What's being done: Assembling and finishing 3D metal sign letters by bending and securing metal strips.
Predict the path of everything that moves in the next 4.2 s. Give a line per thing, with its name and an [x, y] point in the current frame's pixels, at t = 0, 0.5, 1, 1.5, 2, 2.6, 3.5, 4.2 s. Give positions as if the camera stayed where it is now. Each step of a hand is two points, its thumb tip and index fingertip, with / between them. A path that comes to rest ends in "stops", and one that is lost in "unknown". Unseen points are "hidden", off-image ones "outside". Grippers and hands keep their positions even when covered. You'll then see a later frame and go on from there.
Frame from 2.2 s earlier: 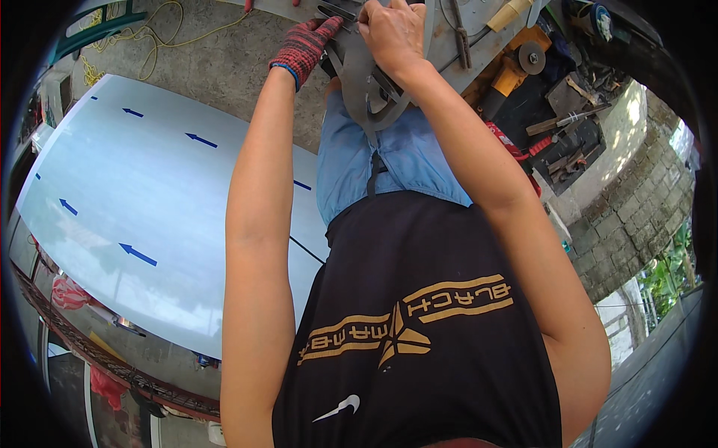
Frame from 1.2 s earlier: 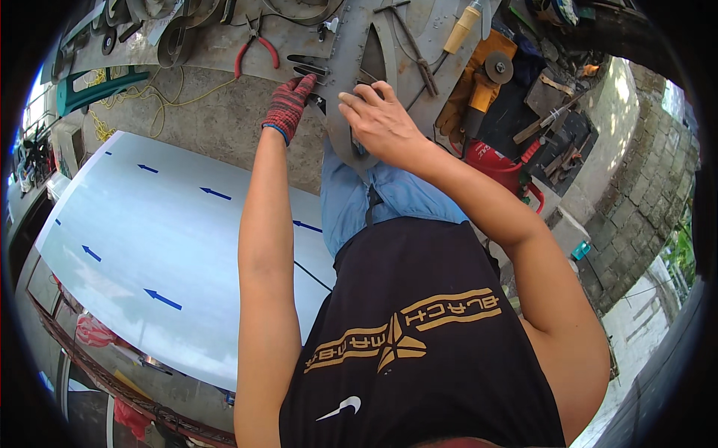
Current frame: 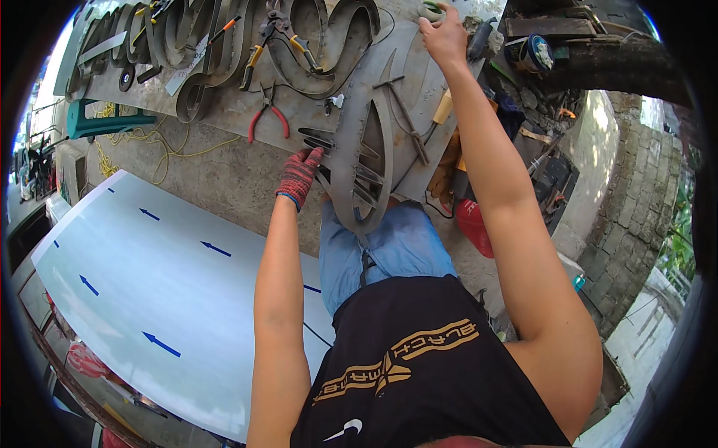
right hand: [413, 19]/[420, 12] [409, 9]/[412, 6] outside/[438, 1] [449, 2]/[452, 16] [349, 143]/[346, 136] [341, 155]/[336, 148] [352, 154]/[349, 146] [348, 159]/[345, 150]

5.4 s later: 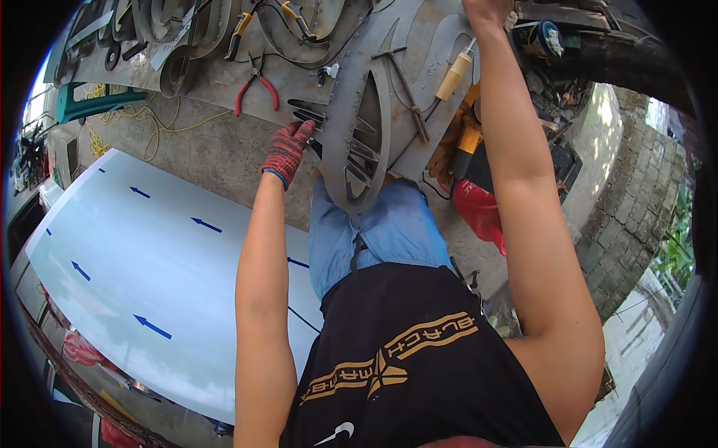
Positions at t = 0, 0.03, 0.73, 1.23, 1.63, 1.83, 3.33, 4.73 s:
small thin metal stick: hidden hidden hidden [354, 114] [335, 124] [332, 127] [330, 126] hidden
right hand: outside outside [481, 0]/[479, 5] [361, 117]/[360, 112] [351, 130]/[348, 122] [350, 131]/[347, 123] [346, 135]/[341, 125] outside

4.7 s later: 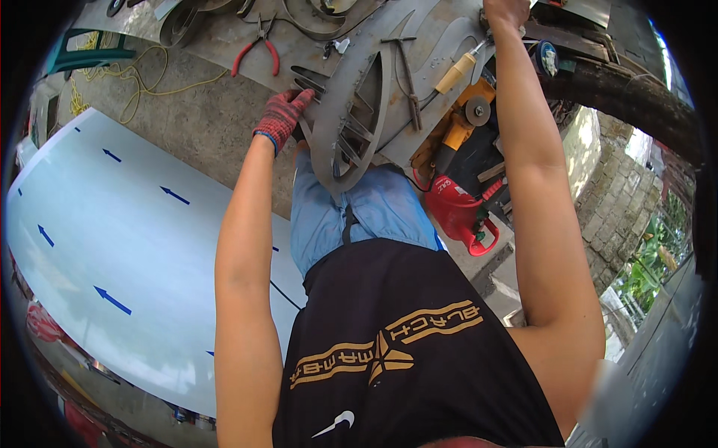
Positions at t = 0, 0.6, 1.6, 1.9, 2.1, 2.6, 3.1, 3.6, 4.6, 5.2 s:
long metal rod tool with hose clamp: [516, 163] [516, 163] [517, 157] [519, 159] [522, 160] [534, 171] [393, 139] [380, 133] stops
left hand: [316, 90]/[310, 93] [291, 92]/[291, 97] [274, 91]/[272, 99] [270, 94]/[268, 101] [271, 92]/[268, 100] [301, 88]/[299, 93] [315, 85]/[309, 89] stops
right hand: outside [509, 21]/[517, 28] [495, 165]/[503, 177] [498, 168]/[501, 174] [503, 170]/[506, 176] [533, 178]/[536, 178] [433, 193]/[438, 179] [421, 184]/[426, 171] [409, 183]/[414, 170] [412, 183]/[416, 170]

